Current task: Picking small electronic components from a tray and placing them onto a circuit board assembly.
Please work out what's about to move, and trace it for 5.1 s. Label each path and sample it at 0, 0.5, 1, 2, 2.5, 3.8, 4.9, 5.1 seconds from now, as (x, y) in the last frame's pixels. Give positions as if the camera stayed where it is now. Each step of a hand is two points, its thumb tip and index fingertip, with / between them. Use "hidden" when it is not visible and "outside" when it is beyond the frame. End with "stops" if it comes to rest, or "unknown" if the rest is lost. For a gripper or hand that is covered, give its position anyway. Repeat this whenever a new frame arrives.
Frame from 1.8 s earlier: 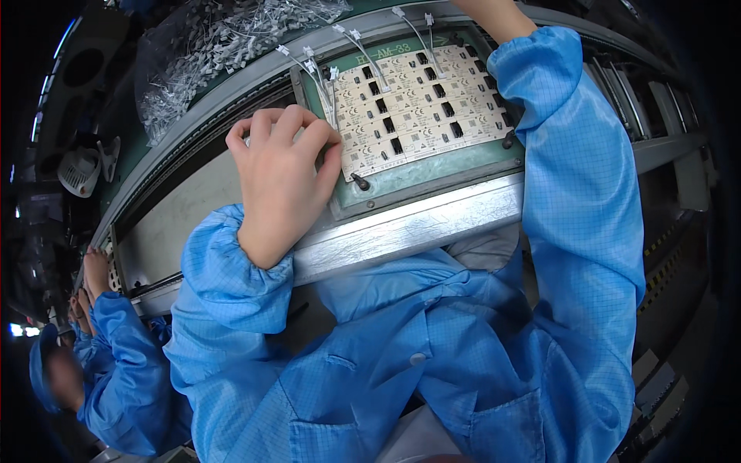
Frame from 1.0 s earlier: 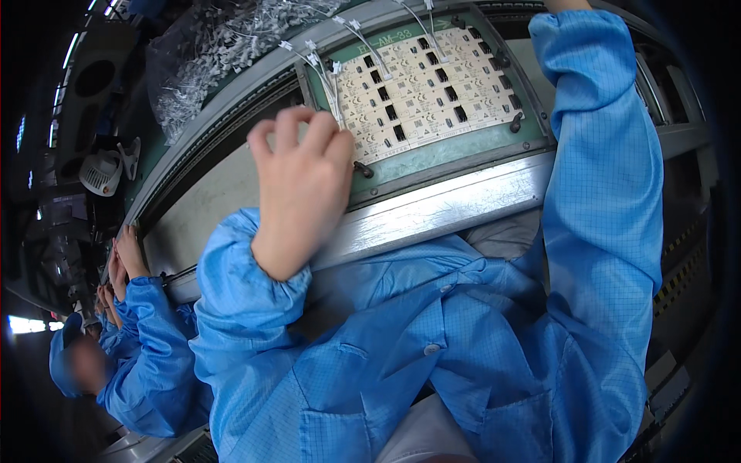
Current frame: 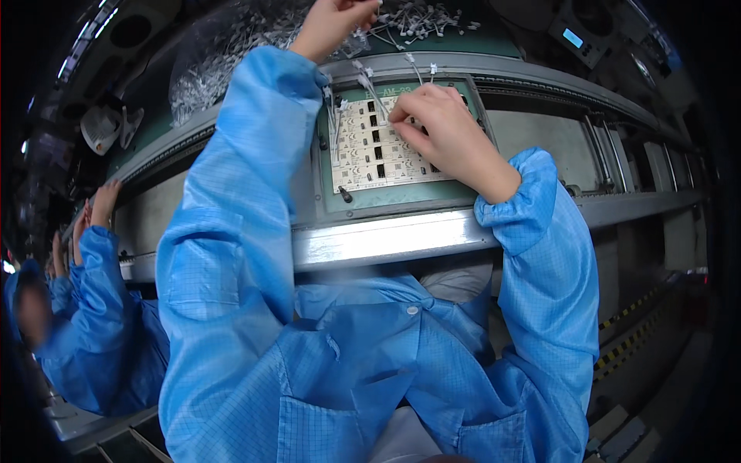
short wire with white connector: (376, 12) (323, 35) (332, 103) (344, 145) (345, 146) (347, 149) (347, 149) hidden
short wire with white connector: hidden hidden hidden hidden hidden (397, 46) (352, 68) (369, 57)
left hand: (369, 8)/(369, 8) (326, 67)/(331, 61) (323, 108)/(337, 95) (331, 185)/(336, 177) (333, 184)/(337, 177) (397, 26)/(399, 25) (360, 75)/(360, 63) (370, 92)/(371, 89)
right hand: (398, 127)/(399, 121) (406, 136)/(404, 131) (410, 139)/(405, 132) (417, 34)/(427, 32) (439, 22)/(448, 20) (452, 121)/(453, 115) (457, 133)/(451, 130) (441, 50)/(443, 48)

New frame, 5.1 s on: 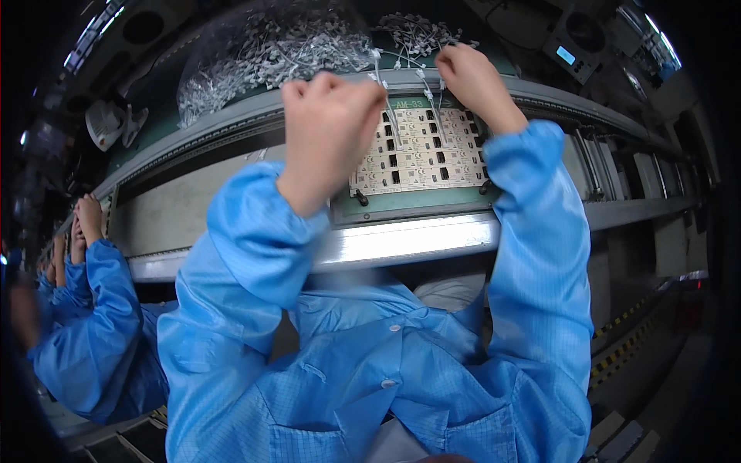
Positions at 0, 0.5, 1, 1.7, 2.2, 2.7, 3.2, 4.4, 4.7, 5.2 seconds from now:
short wire with white connector: (377, 72) (395, 124) (396, 127) (403, 134) (403, 134) (403, 134) (403, 134) hidden hidden hidden
short wire with white connector: hidden hidden hidden (478, 72) (472, 75) (446, 129) (444, 128) hidden hidden hidden
short wire with white connector: hidden hidden hidden hidden hidden hidden hidden (404, 123) (402, 130) (406, 137)
left hand: (377, 104)/(379, 101) (394, 160)/(391, 157) (391, 160)/(391, 158) (392, 58)/(401, 53) (391, 64)/(405, 60) (396, 65)/(404, 62) (396, 39)/(393, 36) (404, 157)/(400, 153) (407, 174)/(408, 170) (400, 181)/(402, 177)
right hand: (438, 64)/(441, 62) (419, 57)/(421, 57) (458, 29)/(455, 21) (490, 81)/(481, 72) (479, 91)/(476, 87) (456, 161)/(457, 156) (462, 159)/(459, 156) (388, 52)/(387, 51) (406, 12)/(405, 12) (428, 9)/(419, 7)

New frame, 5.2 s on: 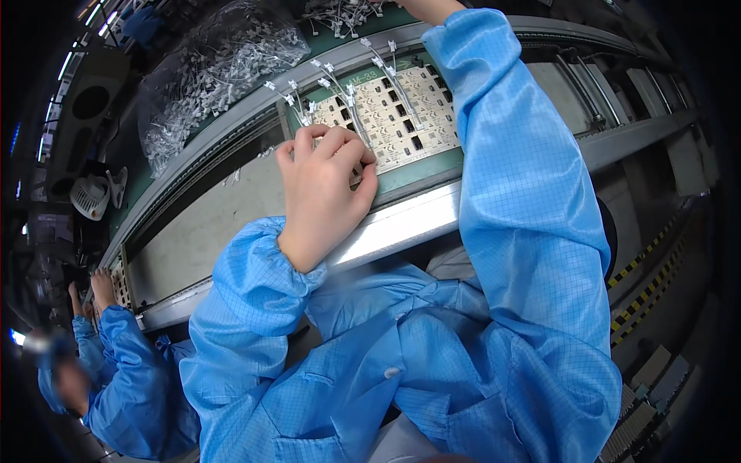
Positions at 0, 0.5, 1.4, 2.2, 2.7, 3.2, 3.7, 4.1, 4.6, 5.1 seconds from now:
short wire with white connector: (358, 120) (355, 117) (343, 106) (343, 110) (343, 109) (343, 109) (347, 108) hidden hidden hidden
short wire with white connector: hidden hidden (432, 74) (424, 71) (423, 111) stops
left hand: (365, 168)/(365, 164) (368, 175)/(374, 166) (383, 177)/(391, 162) (386, 189)/(393, 176) (385, 190)/(391, 176) (386, 191)/(393, 177) (378, 176)/(385, 158) (369, 47)/(351, 39) (391, 40)/(394, 31) (407, 43)/(417, 37)
right hand: outside (458, 7)/(448, 7) (455, 69)/(423, 64) (464, 89)/(456, 83) (454, 135)/(452, 128) (459, 135)/(453, 129) (478, 120)/(447, 120) (408, 34)/(391, 32) (406, 39)/(405, 32) (427, 44)/(425, 39)

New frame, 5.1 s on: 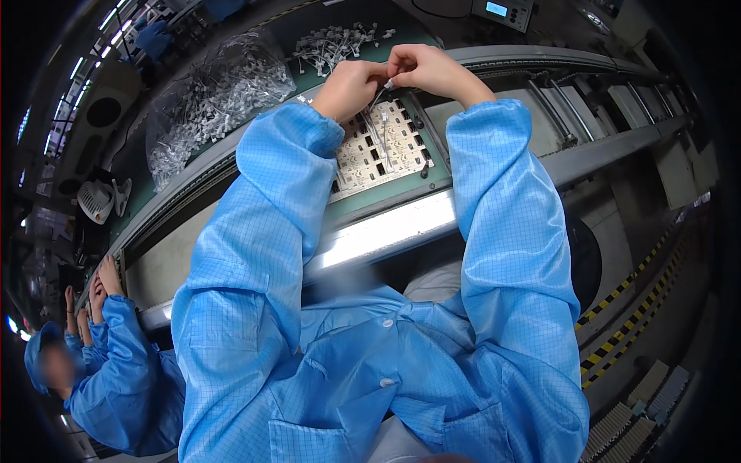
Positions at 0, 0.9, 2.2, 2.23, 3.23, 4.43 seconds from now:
left hand: (376, 80)/(387, 74) (317, 100)/(291, 97) (332, 86)/(326, 82) (321, 82)/(315, 79) (285, 110)/(293, 94) (281, 116)/(286, 111)
right hand: (394, 81)/(392, 76) (387, 82)/(388, 81) (386, 68)/(384, 68) (386, 68)/(384, 68) (391, 66)/(385, 63) (396, 64)/(388, 61)

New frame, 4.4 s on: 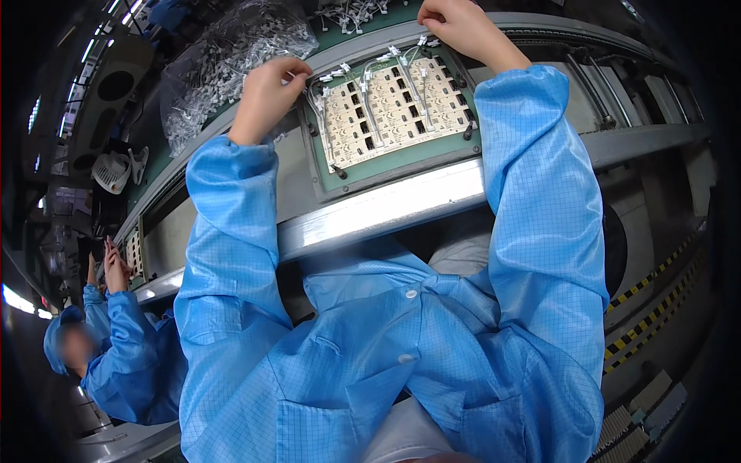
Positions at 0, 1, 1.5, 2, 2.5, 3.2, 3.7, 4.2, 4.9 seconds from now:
green carrier with circuit board panel: (389, 111) (389, 111) (389, 111) (389, 111) (376, 113) (391, 106) (394, 106) (391, 108) (568, 56)
left hand: (303, 75)/(307, 70) (303, 106)/(309, 96) (303, 112)/(320, 102) (314, 131)/(336, 126) (314, 144)/(336, 139) (328, 136)/(345, 123) (322, 126)/(340, 110) (281, 109)/(293, 95) (283, 122)/(291, 113)
right hand: (427, 21)/(418, 18) (435, 31)/(422, 35) (444, 68)/(424, 71) (459, 94)/(433, 95) (431, 119)/(412, 125) (398, 73)/(385, 85) (382, 59)/(365, 71) (317, 125)/(290, 73) (541, 68)/(557, 30)

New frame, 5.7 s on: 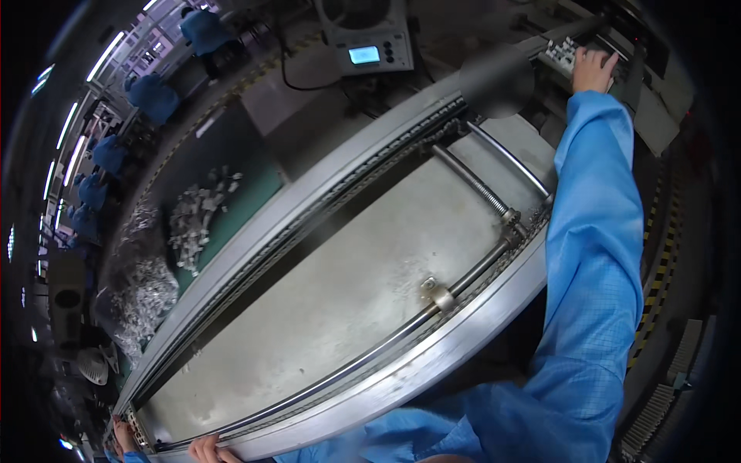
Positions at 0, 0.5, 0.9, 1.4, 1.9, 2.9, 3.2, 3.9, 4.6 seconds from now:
green carrier with circuit board panel: (579, 61) (597, 62) (592, 56) (595, 60) (588, 60) (593, 49) (613, 59) stops
left hand: (219, 451)/(212, 438) (224, 454)/(221, 449) (215, 451)/(216, 447) outside/(226, 460) (202, 446)/(203, 438) (226, 453)/(212, 440) (240, 425)/(218, 414) (260, 424)/(234, 410) (207, 244)/(200, 230)
right hand: (587, 63)/(588, 50) (567, 67)/(558, 37) (571, 68)/(568, 43) (569, 69)/(574, 48) (565, 68)/(565, 35) (583, 62)/(579, 44) (549, 66)/(544, 43) (238, 202)/(227, 182) (237, 230)/(227, 215)

